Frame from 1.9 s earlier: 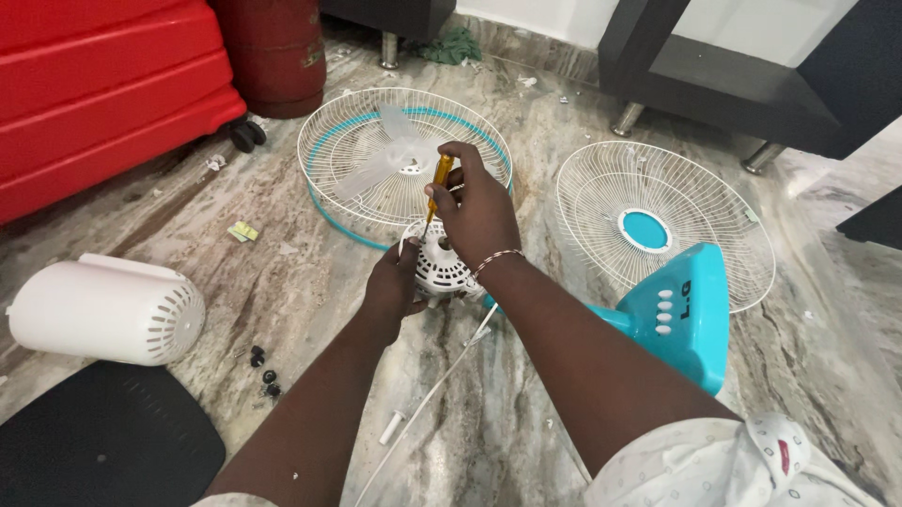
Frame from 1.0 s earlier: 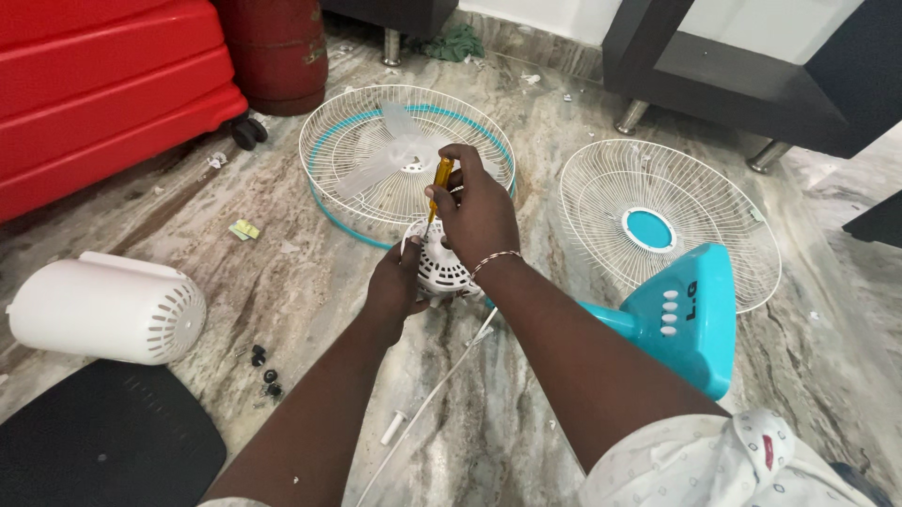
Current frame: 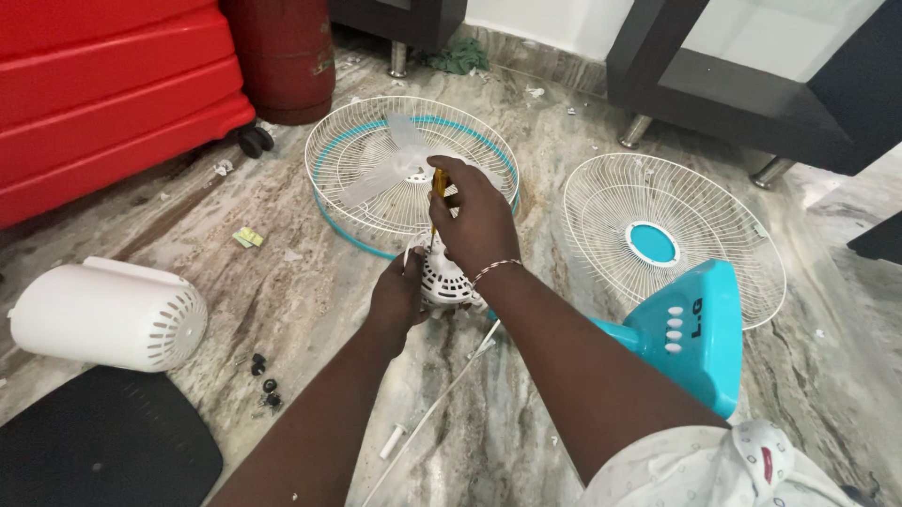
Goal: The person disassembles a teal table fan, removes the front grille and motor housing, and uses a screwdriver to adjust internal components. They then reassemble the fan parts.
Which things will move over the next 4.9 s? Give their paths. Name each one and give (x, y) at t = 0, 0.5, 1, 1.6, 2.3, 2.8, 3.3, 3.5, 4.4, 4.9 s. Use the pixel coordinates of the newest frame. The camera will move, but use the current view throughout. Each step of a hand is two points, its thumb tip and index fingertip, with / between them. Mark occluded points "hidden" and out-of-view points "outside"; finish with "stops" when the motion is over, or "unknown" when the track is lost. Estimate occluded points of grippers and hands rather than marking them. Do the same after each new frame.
right hand: (431, 201)/(432, 159) (418, 198)/(425, 166) (417, 200)/(427, 169) (428, 195)/(429, 160) (421, 203)/(415, 163) (413, 204)/(418, 170) (411, 201)/(415, 163) (416, 200)/(418, 165) (421, 200)/(417, 165) (420, 192)/(412, 157)

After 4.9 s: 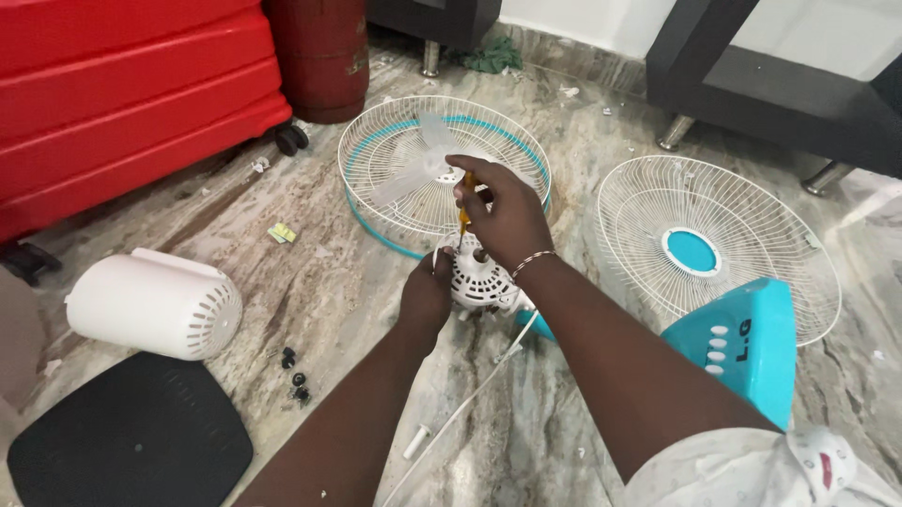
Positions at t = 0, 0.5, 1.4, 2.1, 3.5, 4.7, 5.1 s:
right hand: (456, 191)/(449, 156) (454, 190)/(455, 161) (466, 188)/(462, 156) (460, 197)/(463, 161) (458, 186)/(450, 149) (465, 196)/(464, 169) (453, 187)/(449, 167)

